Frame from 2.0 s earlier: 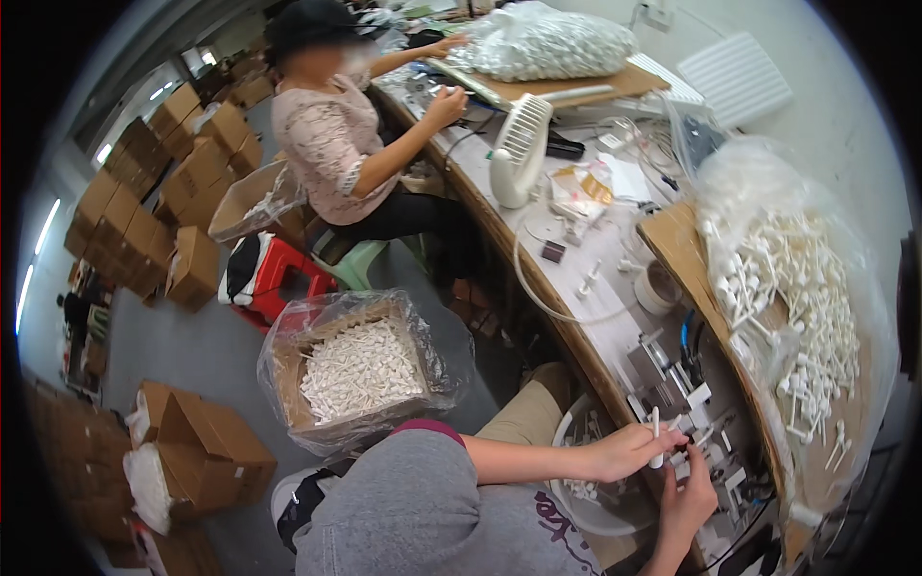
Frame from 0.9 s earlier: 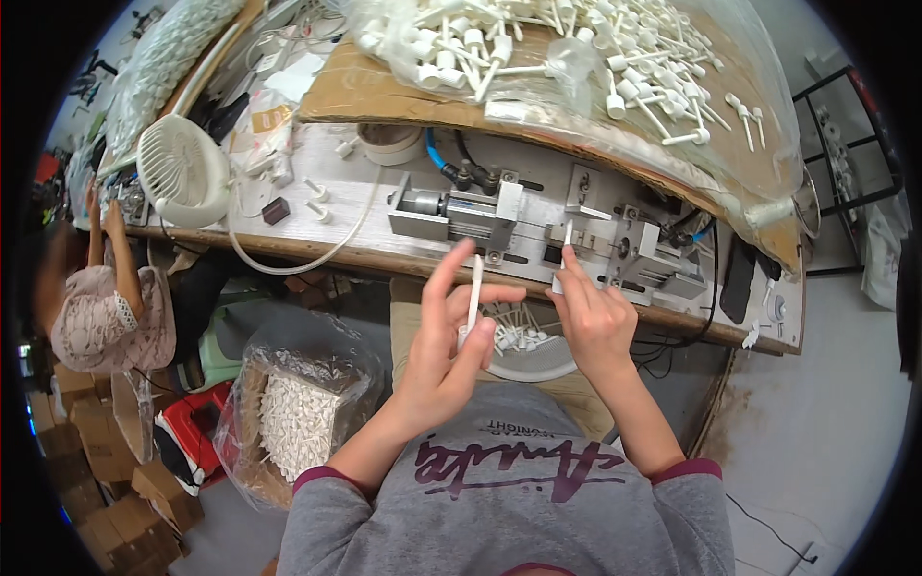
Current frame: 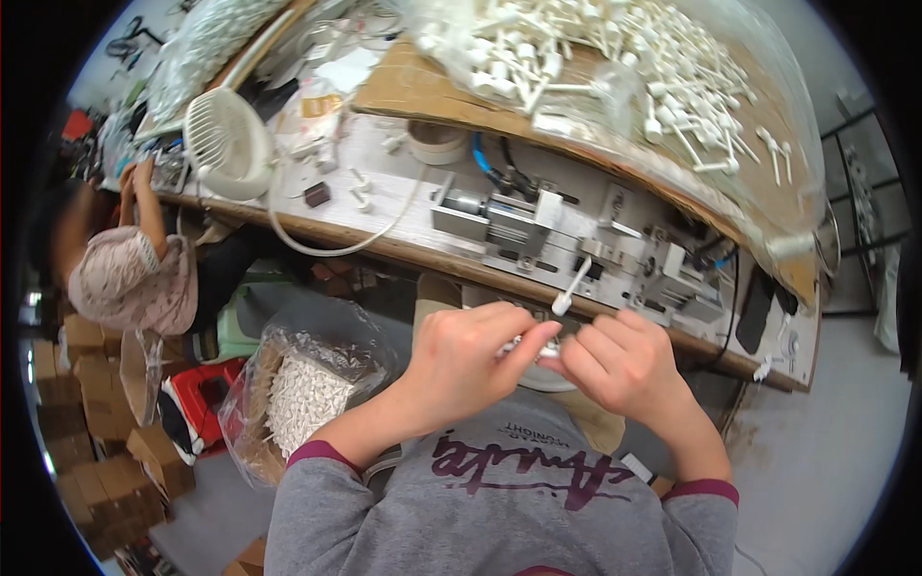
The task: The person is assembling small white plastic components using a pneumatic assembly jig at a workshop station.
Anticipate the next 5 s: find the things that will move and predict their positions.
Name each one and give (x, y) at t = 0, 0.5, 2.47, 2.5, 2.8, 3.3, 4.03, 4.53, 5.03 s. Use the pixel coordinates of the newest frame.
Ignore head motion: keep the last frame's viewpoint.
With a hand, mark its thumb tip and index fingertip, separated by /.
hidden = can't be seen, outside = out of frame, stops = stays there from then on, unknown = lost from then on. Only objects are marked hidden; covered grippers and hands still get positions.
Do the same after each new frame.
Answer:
white plastic pump nozzle: (530, 347) (513, 431) hidden hidden (544, 405) (525, 405) (272, 201) (357, 149) (380, 163)
left hand: (540, 328)/(528, 328) (523, 402)/(516, 367) (521, 368)/(503, 396) (522, 370)/(504, 397) (531, 360)/(533, 357) (533, 361)/(512, 339) (291, 204)/(289, 190) (358, 139)/(354, 133) (355, 202)/(338, 190)
right hand: (552, 363)/(579, 359) (542, 456)/(582, 454) (536, 431)/(570, 433) (537, 431)/(570, 437) (534, 427)/(568, 416) (547, 452)/(586, 449) (557, 351)/(553, 344) (558, 372)/(560, 366) (552, 372)/(556, 366)

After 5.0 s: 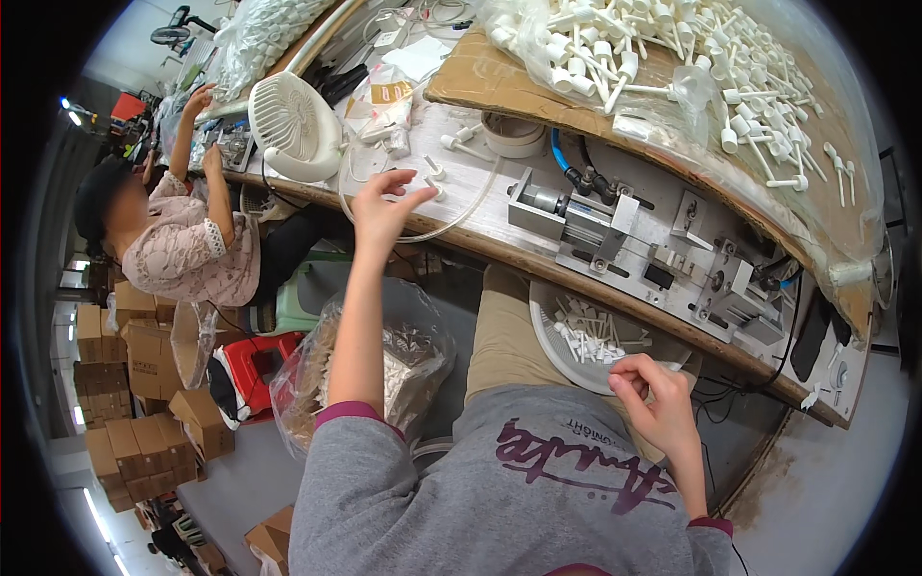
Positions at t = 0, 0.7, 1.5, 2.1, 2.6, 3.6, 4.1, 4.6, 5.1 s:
white plastic pump nozzle: (460, 145) (460, 145) hidden hidden hidden (534, 405) (560, 381) (577, 386) hidden
white plastic pump nozzle: (468, 132) (468, 132) hidden hidden (453, 124) (477, 389) (512, 373) (551, 336) (273, 205)
left hand: (427, 189)/(410, 176) (432, 203)/(431, 190) (466, 159)/(467, 154) (447, 133)/(444, 130) (450, 147)/(438, 136) (528, 375)/(483, 387) (564, 350)/(521, 381) (590, 364)/(584, 342) (490, 228)/(485, 241)
right hand: (614, 379)/(618, 374) (606, 381)/(610, 376) (612, 384)/(618, 374) (611, 383)/(617, 371) (617, 383)/(625, 372) (542, 425)/(590, 421) (568, 401)/(597, 396) (593, 384)/(638, 401) (754, 417)/(740, 443)

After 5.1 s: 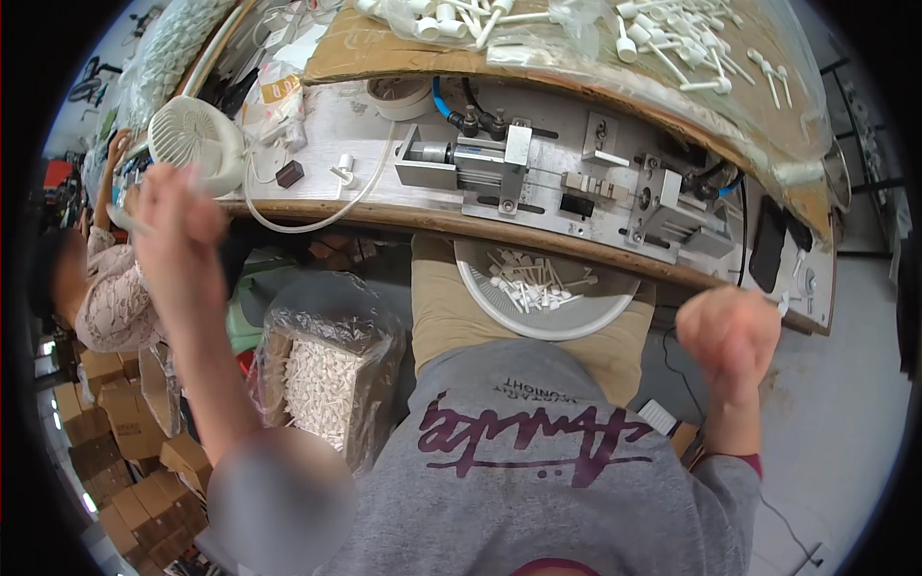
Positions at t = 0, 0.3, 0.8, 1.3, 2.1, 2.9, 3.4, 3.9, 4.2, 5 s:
white plastic pump nozzle: (130, 222) (263, 130) (372, 115) stops
white plastic pump nozzle: (344, 177) (344, 177) (344, 177) (317, 176) (514, 313) (587, 209) (583, 183) (594, 207) hidden hidden
white plastic pump nozzle: (709, 85) (709, 85) (709, 85) (709, 85) (709, 85) (709, 85) (720, 103) (633, 207) (582, 192) hidden
white plastic pump nozzle: hidden hidden hidden hidden (626, 45) (626, 45) (626, 45) (626, 45) (614, 82) (574, 190)
left hand: (356, 187)/(358, 202) (276, 123)/(278, 130) (360, 108)/(342, 104) (309, 173)/(312, 168) (506, 265)/(482, 304) (575, 258)/(583, 223) (561, 240)/(575, 218) (615, 177)/(609, 141) (642, 66)/(638, 38) (561, 249)/(577, 221)
right hand: (713, 337)/(705, 369) (614, 288)/(599, 271) (599, 314)/(611, 304) (594, 298)/(588, 287) (542, 326)/(544, 321) (732, 94)/(738, 70) (699, 106)/(704, 100) (619, 247)/(640, 222) (576, 248)/(582, 237) (628, 56)/(658, 54)

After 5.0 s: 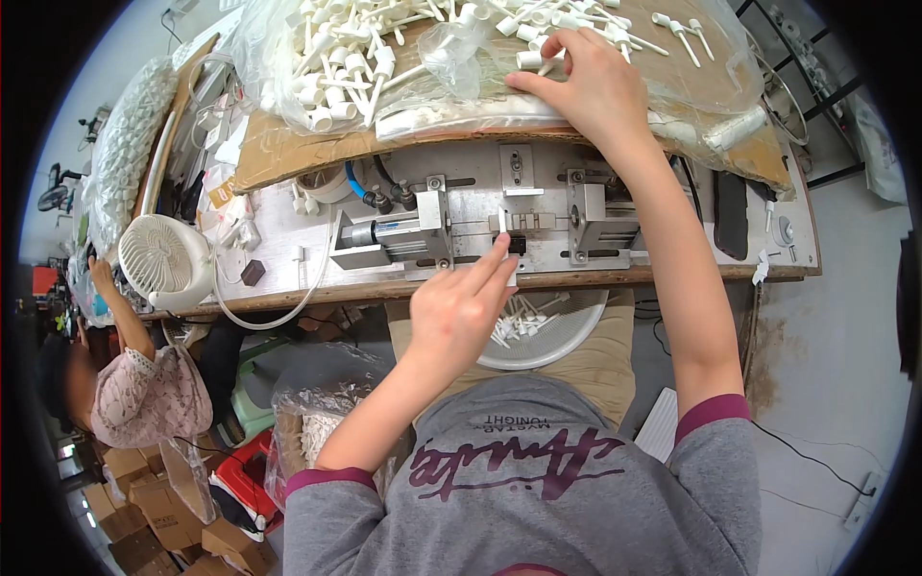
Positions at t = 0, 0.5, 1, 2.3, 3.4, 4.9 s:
white plastic pump nozzle: (536, 60) (555, 174) (506, 215) hidden hidden hidden
white plastic pump nozzle: hidden (544, 51) hidden (508, 214) hidden hidden
white plastic pump nozzle: hidden hidden hidden (513, 77) (509, 218) hidden
white plastic pump nozzle: hidden hidden hidden hidden (627, 175) (509, 268)
left hand: (505, 291)/(512, 261) (515, 279)/(513, 253) (560, 45)/(557, 33) (500, 284)/(508, 261) (507, 282)/(514, 259) (491, 270)/(494, 236)
right hand: (520, 75)/(552, 60) (557, 218)/(566, 185) (526, 280)/(517, 260) (548, 74)/(551, 64) (610, 179)/(614, 126) (529, 49)/outside

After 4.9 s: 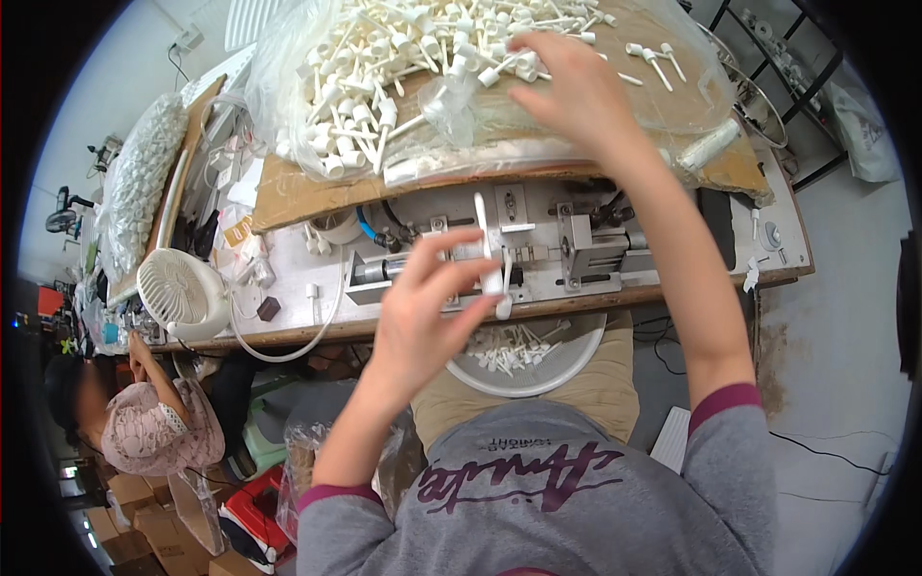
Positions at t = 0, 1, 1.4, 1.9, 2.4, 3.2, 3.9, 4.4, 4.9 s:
white plastic pump nozzle: (487, 253) (506, 245) (508, 272) hidden hidden hidden hidden hidden hidden
white plastic pump nozzle: hidden (504, 123) (513, 185) (500, 241) (512, 261) (505, 255) hidden hidden hidden
white plastic pump nozzle: hidden hidden hidden hidden (538, 130) (565, 218) (504, 249) hidden hidden
white plastic pump nozzle: hidden hidden hidden hidden (518, 120) (518, 120) (543, 118) (510, 259) (506, 249)
white plastic pump nozzle: hidden hidden hidden hidden hidden (614, 125) (614, 125) (614, 125) (554, 139)
left hand: (490, 299)/(491, 268) (510, 309)/(513, 286) (506, 273)/(492, 225) (502, 287)/(496, 255) (502, 298)/(508, 279) (509, 308)/(512, 279) (547, 122)/(547, 100) (511, 300)/(515, 271) (508, 309)/(513, 288)
right hand: (513, 96)/(509, 47) (539, 113)/(522, 96) (550, 182)/(531, 155) (498, 104)/(518, 79) (521, 144)/(534, 122) (559, 255)/(567, 224) (520, 307)/(518, 294) (579, 141)/(586, 112) (550, 151)/(558, 126)

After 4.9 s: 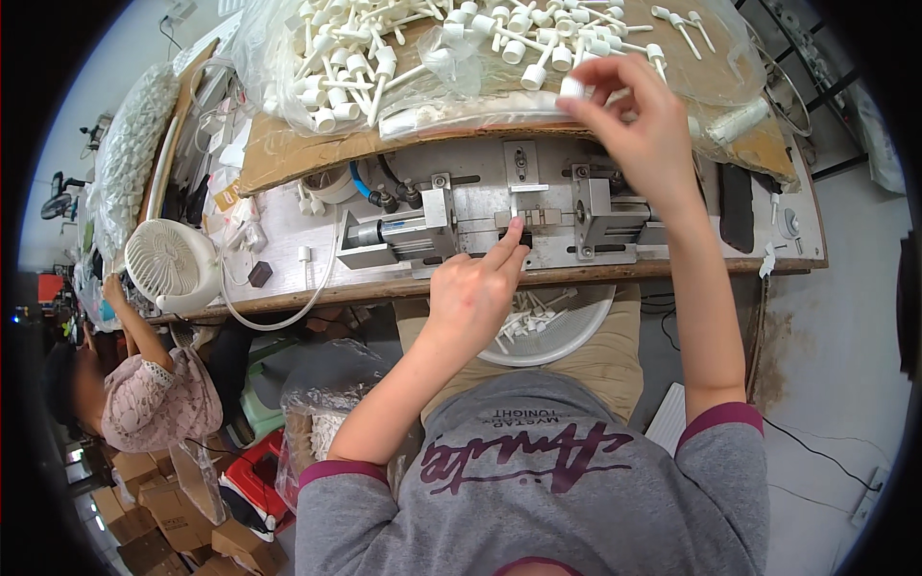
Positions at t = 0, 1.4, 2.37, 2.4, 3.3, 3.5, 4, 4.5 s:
white plastic pump nozzle: (575, 91) (514, 205) hidden hidden hidden hidden hidden hidden
white plastic pump nozzle: (537, 71) (523, 121) (514, 205) (515, 204) (516, 210) (514, 209) (519, 250) hidden
white plastic pump nozzle: (655, 58) (655, 58) (640, 69) (643, 78) (578, 197) (587, 208) (555, 236) (514, 208)
white plastic pump nozzle: hidden (543, 55) (543, 55) (543, 55) (543, 55) (543, 55) (543, 55) (564, 61)
left hand: (514, 275)/(521, 253) (523, 164)/(533, 115) (512, 277)/(516, 252) (511, 279)/(516, 251) (518, 273)/(523, 250) (519, 273)/(523, 250) (531, 203)/(521, 178) (569, 75)/(551, 52)
right hand: (569, 104)/(579, 78) (530, 275)/(526, 253) (646, 78)/(638, 70) (649, 84)/(640, 76) (599, 217)/(590, 177) (592, 245)/(602, 206) (562, 279)/(564, 254) (526, 275)/(527, 264)

